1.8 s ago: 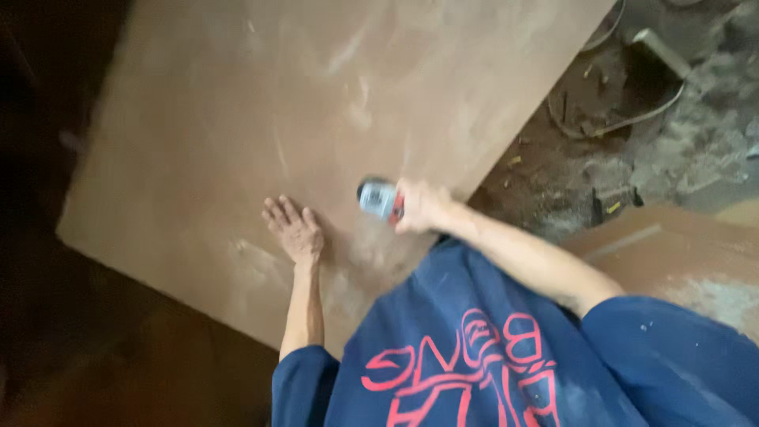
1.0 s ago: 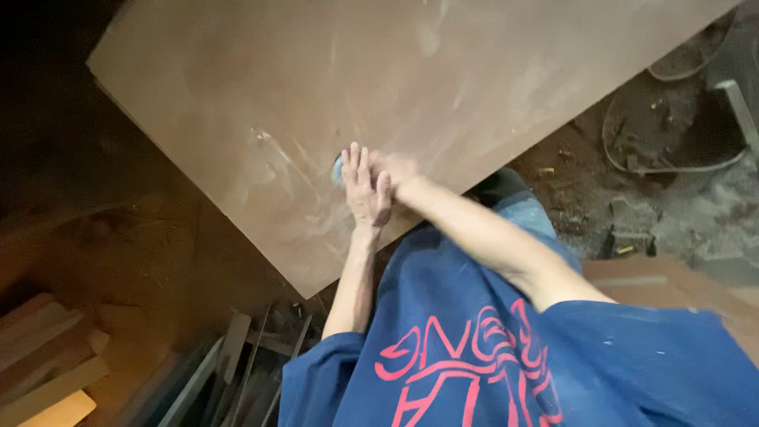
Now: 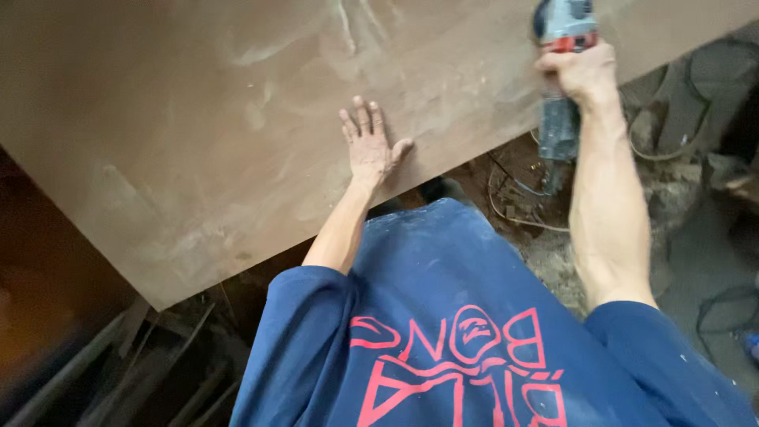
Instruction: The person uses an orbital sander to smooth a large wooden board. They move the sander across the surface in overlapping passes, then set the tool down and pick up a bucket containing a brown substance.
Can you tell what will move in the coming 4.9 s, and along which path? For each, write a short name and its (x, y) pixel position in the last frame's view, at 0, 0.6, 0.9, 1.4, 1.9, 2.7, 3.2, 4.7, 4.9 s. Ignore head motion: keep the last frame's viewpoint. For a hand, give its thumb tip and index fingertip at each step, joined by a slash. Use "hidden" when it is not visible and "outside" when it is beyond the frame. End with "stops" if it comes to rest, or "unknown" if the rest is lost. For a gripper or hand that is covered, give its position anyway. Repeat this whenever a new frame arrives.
corded grey and red power sander: (566, 57) (358, 130) (280, 90) outside (232, 25) outside outside outside outside
left hand: (411, 139)/(371, 100) (310, 148)/(279, 137) (292, 126)/(253, 116) (289, 112)/(246, 101) (291, 115)/(250, 104) (505, 6)/outside outside outside outside
right hand: (544, 60)/(558, 50) (350, 151)/(364, 116) (277, 115)/(289, 77) outside (227, 47)/(239, 9) outside outside outside outside

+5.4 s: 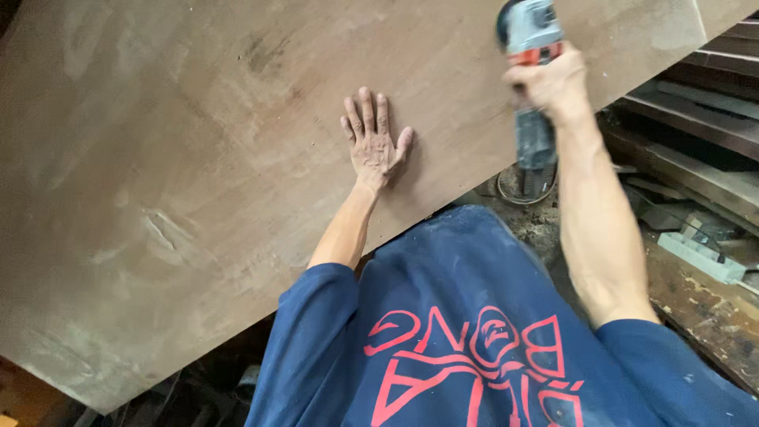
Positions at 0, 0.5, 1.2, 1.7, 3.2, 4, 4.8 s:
corded grey and red power sander: (535, 66) (443, 105) (411, 125) (574, 42) outside outside outside
left hand: (410, 131)/(379, 94) (351, 112)/(323, 88) (359, 111)/(325, 86) (390, 93)/(339, 59) (496, 54)/outside outside outside
right hand: (508, 75)/(520, 59) (425, 120)/(452, 87) (398, 142)/(422, 113) (548, 43)/(557, 32) (749, 4)/outside outside outside

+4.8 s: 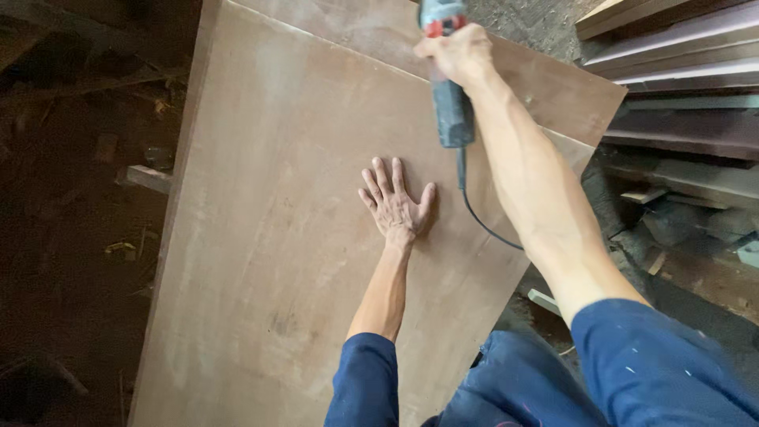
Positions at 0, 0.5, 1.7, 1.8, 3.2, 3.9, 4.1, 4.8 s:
corded grey and red power sander: (446, 45) (612, 108) (394, 18) (388, 16) (589, 136) (343, 38) (285, 20) (229, 111)
left hand: (433, 188)/(395, 160) (433, 186)/(394, 158) (436, 171)/(398, 141) (435, 169)/(397, 141) (449, 193)/(415, 160) (367, 155)/(328, 134) (366, 153)/(328, 133) (371, 153)/(333, 137)
right hand: (422, 48)/(440, 39) (591, 102)/(598, 97) (373, 20)/(383, 6) (366, 20)/(374, 9) (558, 144)/(576, 128) (329, 57)/(339, 44) (272, 39)/(283, 30) (233, 135)/(231, 113)

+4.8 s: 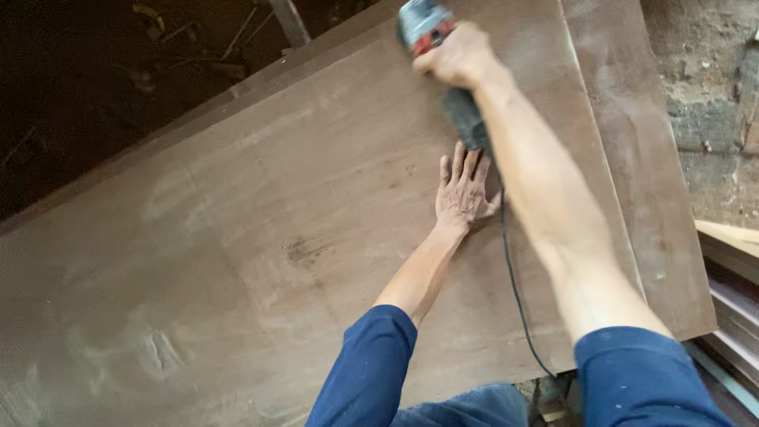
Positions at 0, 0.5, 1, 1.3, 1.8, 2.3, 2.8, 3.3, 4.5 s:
corded grey and red power sander: (439, 50) (522, 22) (359, 90) (278, 167) (374, 200) (367, 200) (178, 262) (195, 253) (233, 260)
left hand: (502, 195)/(485, 153) (373, 180)/(334, 158) (369, 186)/(332, 163) (277, 243)/(240, 240) (279, 241)/(242, 237) (280, 243)/(236, 242) (201, 302)/(168, 302) (205, 300)/(166, 300) (215, 290)/(183, 277)
right hand: (420, 73)/(436, 52) (499, 30)/(515, 4) (348, 105)/(360, 97) (267, 190)/(283, 164) (356, 217)/(374, 188) (352, 209)/(360, 195) (168, 280)/(184, 249) (180, 269)/(200, 240) (219, 278)/(238, 248)

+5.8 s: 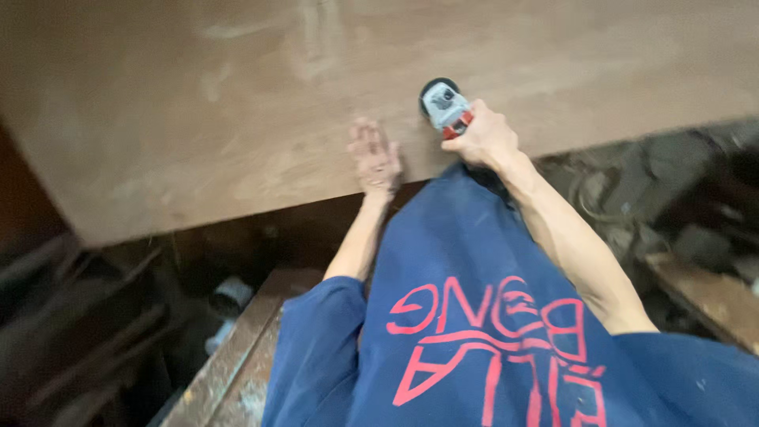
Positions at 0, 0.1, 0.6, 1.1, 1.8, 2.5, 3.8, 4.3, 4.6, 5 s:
corded grey and red power sander: (459, 127) (497, 126) (621, 150) (487, 162) (389, 110) (379, 107) (360, 91) (337, 57) (342, 88) (337, 27)
left hand: (396, 146)/(372, 123) (401, 145)/(372, 122) (470, 145)/(449, 106) (403, 150)/(382, 118) (348, 73)/(327, 32) (343, 93)/(322, 45) (303, 72)/(276, 38) (300, 72)/(266, 37) (299, 74)/(272, 40) (301, 77)/(276, 44)
right hand: (446, 146)/(473, 120) (480, 145)/(508, 121) (597, 150)/(610, 136) (465, 176)/(494, 145) (367, 120)/(389, 107) (356, 115)/(375, 101) (336, 102)/(367, 80) (317, 73)/(344, 47) (324, 103)/(350, 78) (317, 42)/(343, 18)

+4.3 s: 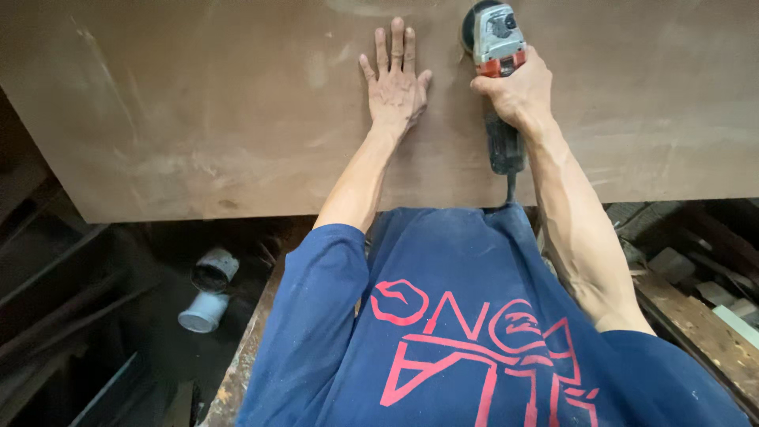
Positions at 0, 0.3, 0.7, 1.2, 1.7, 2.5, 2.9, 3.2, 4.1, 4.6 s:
corded grey and red power sander: (500, 76) (492, 110) (516, 45) (468, 81) (520, 52) (548, 154) (493, 178) (469, 167) outside (439, 153)
left hand: (430, 73)/(409, 27) (425, 74)/(410, 30) (426, 77)/(410, 35) (392, 76)/(389, 34) (411, 93)/(376, 56) (451, 94)/(466, 58) (427, 142)/(440, 111) (392, 116)/(379, 81) (377, 102)/(348, 66) (363, 100)/(342, 68)
right hand: (476, 90)/(505, 65) (471, 123)/(500, 99) (490, 57)/(520, 35) (447, 103)/(478, 70) (495, 63)/(521, 38) (526, 156)/(543, 144) (475, 189)/(504, 168) (451, 182)/(478, 155) (507, 9)/outside (428, 172)/(453, 144)

